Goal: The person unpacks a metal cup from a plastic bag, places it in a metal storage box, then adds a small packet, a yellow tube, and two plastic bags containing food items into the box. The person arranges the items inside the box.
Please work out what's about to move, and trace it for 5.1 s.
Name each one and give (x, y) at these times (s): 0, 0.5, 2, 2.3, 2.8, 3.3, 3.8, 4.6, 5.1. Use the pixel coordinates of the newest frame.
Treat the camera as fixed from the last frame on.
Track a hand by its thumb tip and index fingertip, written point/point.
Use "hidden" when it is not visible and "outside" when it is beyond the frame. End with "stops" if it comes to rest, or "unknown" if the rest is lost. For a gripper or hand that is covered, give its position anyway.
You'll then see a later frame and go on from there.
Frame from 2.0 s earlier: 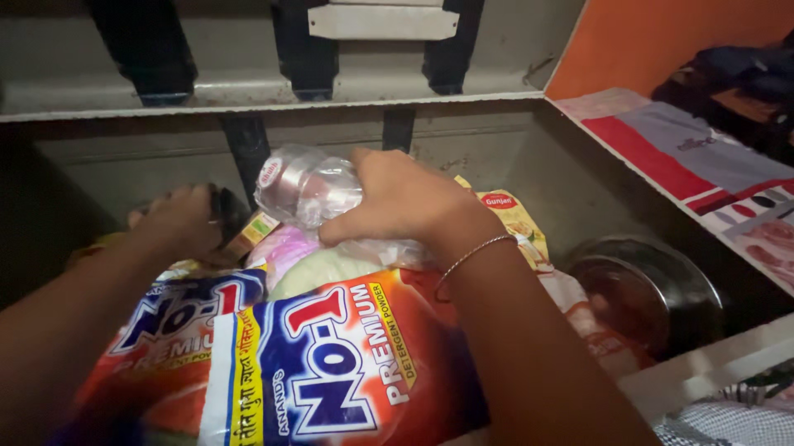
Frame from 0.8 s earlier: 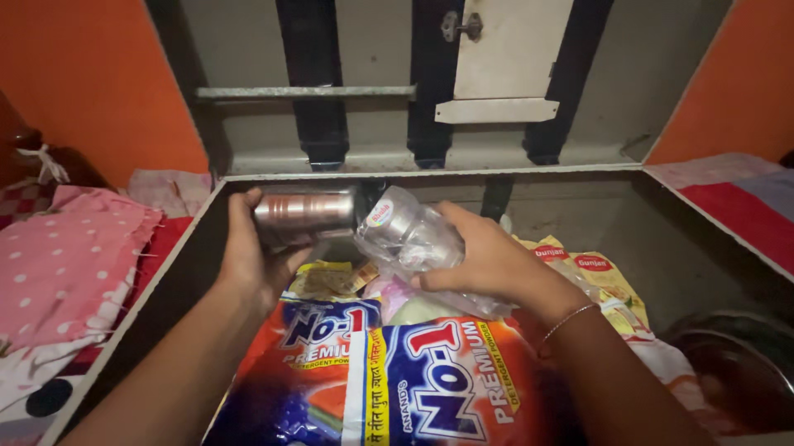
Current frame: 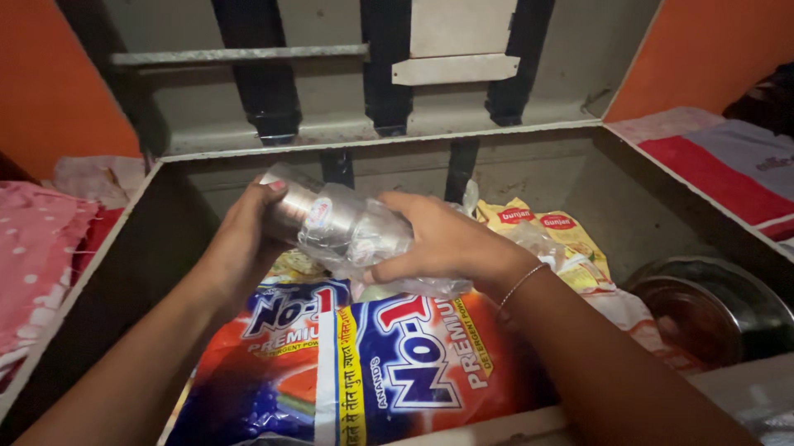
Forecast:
steel cup: (293, 208) (299, 184) (324, 218) (316, 247) (317, 247) (318, 250) hidden hidden (322, 237)
stack of steel cups in clear plastic bag: (366, 238) (383, 249) (296, 222) (277, 238) (270, 239) (271, 243) (273, 241) (273, 241) (263, 244)
small beige carton: (362, 217) (362, 217) (362, 217) (362, 217) (362, 217) (362, 217) (369, 220) (416, 223) (411, 227)
left hand: (274, 185)/(300, 191) (282, 183)/(315, 158) (278, 261)/(277, 216) (288, 281)/(285, 207) (306, 284)/(308, 222) (309, 287)/(309, 221) (361, 278)/(355, 258) (355, 265)/(367, 246) (309, 260)/(309, 222)
right hand: (374, 282)/(370, 215) (372, 265)/(352, 235) (365, 266)/(385, 182) (365, 267)/(385, 185) (368, 262)/(389, 188) (373, 259)/(394, 184) (373, 257)/(396, 180) (426, 253)/(410, 233) (417, 259)/(415, 228)

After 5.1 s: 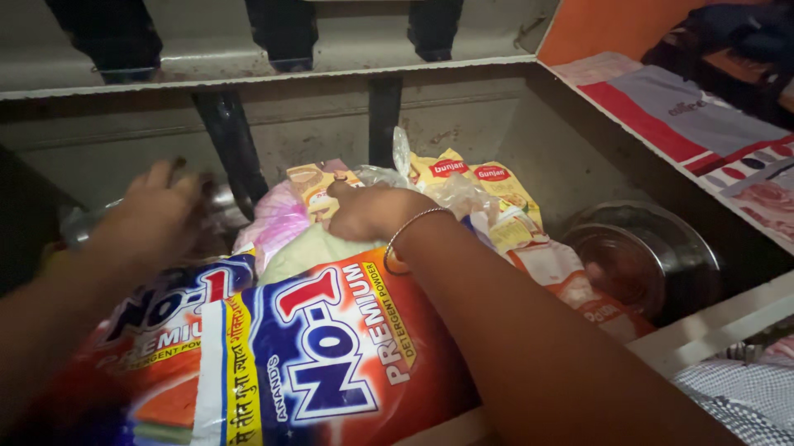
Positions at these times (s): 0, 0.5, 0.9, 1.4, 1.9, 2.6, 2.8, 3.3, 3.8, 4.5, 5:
stack of steel cups in clear plastic bag: (124, 221) (149, 213) stops
small beige carton: (320, 187) (304, 179) (281, 193) (276, 193) (265, 199) stops
left hand: (202, 235)/(198, 187) (286, 233)/(299, 190) (261, 219)/(263, 204) (197, 230)/(175, 227) (164, 199)/(150, 167) outside/(95, 419) outside/(119, 420) outside/(666, 384) outside/(780, 371) outside/(675, 310) outside/(675, 316)
right hand: (335, 225)/(334, 188) (317, 235)/(319, 216) (311, 238)/(304, 219) (316, 233)/(303, 208) (283, 184)/(266, 153) outside/(442, 441) outside unknown

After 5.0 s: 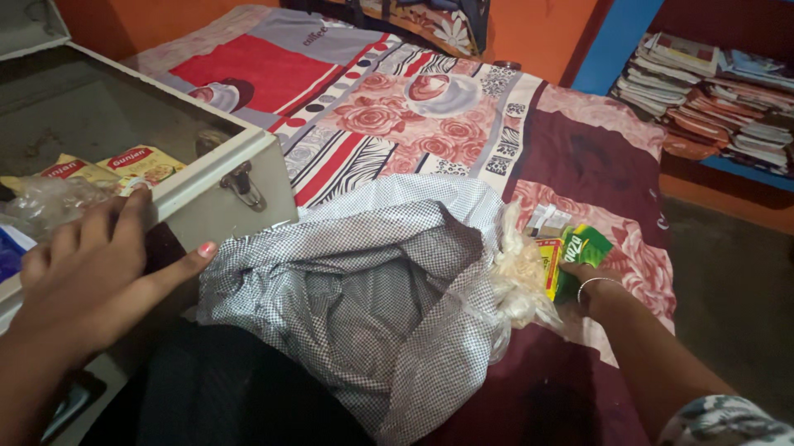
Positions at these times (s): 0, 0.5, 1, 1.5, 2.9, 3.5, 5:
green and white Taaza tea packet: (581, 258) (611, 276) (612, 311) (580, 193) outside outside outside
left hand: (211, 258)/(127, 190) (210, 253)/(123, 188) (188, 268)/(118, 189) (62, 334)/outside outside outside outside
right hand: (563, 264)/(568, 272) (610, 281)/(606, 283) (617, 317)/(605, 308) (592, 204)/(581, 191) outside outside outside

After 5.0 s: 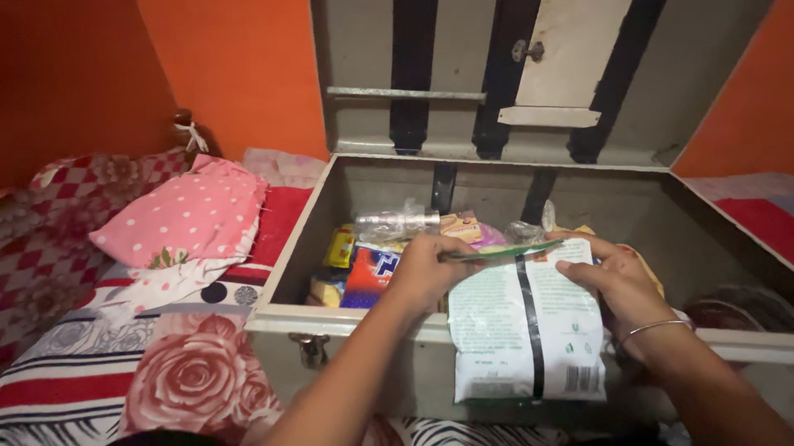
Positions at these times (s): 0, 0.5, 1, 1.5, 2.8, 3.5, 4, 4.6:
green and white Taaza tea packet: (526, 316) (532, 326) (532, 342) (529, 339) (520, 331) (510, 333) (509, 330) (520, 313)
left hand: (481, 269)/(479, 262) (493, 278)/(489, 276) (490, 298)/(488, 287) (496, 283)/(501, 271) (486, 286)/(488, 275) (485, 299)/(491, 283) (491, 299)/(497, 278) (481, 287)/(485, 279)
right hand: (560, 266)/(546, 247) (565, 270)/(555, 263) (571, 272)/(561, 266) (566, 283)/(555, 266) (555, 295)/(554, 282) (555, 294)/(553, 292) (551, 305)/(537, 292) (569, 297)/(552, 279)

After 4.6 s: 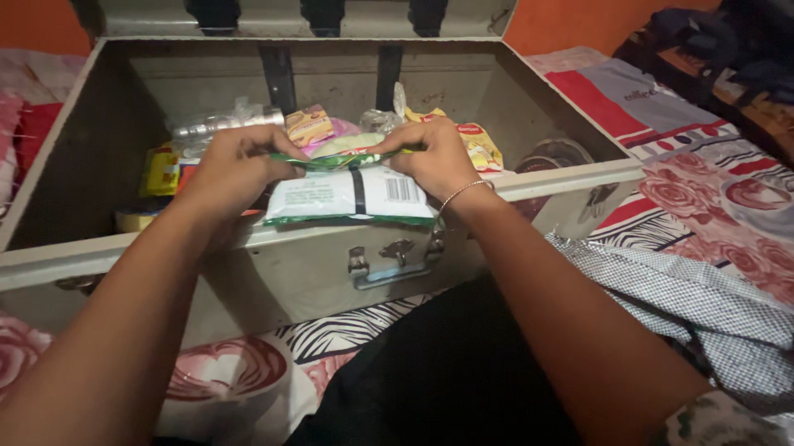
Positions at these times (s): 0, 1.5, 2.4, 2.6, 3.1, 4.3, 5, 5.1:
green and white Taaza tea packet: (347, 191) (356, 175) (301, 155) (283, 154) (265, 147) (280, 134) (267, 148) (267, 148)
left hand: (300, 171)/(302, 161) (297, 141)/(304, 164) (257, 121)/(271, 136) (246, 131)/(261, 145) (245, 138)/(253, 148) (287, 160)/(294, 141) (302, 165)/(302, 161) (301, 148)/(298, 140)
right hand: (394, 165)/(375, 149) (393, 135)/(385, 137) (398, 142)/(419, 137) (396, 171)/(416, 137) (396, 176)/(415, 136) (397, 176)/(419, 139) (396, 174)/(420, 135) (397, 167)/(426, 127)

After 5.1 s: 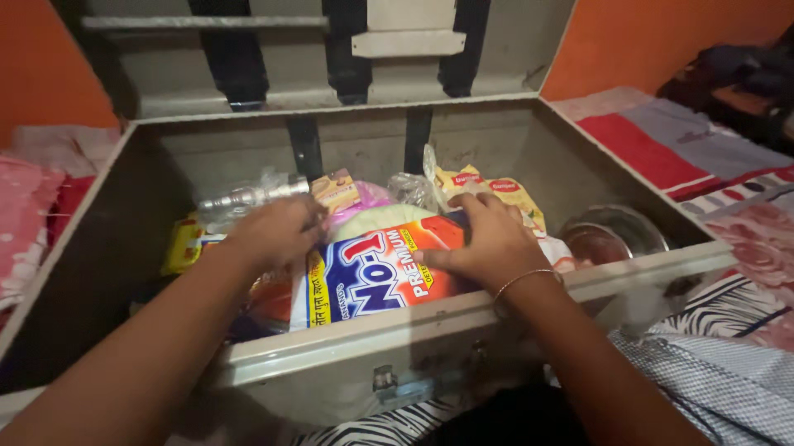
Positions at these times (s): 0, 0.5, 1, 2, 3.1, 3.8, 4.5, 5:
left hand: (320, 228)/(318, 217) (351, 293)/(326, 239) (350, 348)/(311, 283) (522, 374)/(494, 280) (508, 386)/(502, 290) (500, 384)/(497, 291) (497, 381)/(491, 279) (492, 366)/(498, 283)
right hand: (426, 258)/(459, 207) (443, 230)/(466, 208) (443, 318)/(484, 266) outside outside outside outside outside

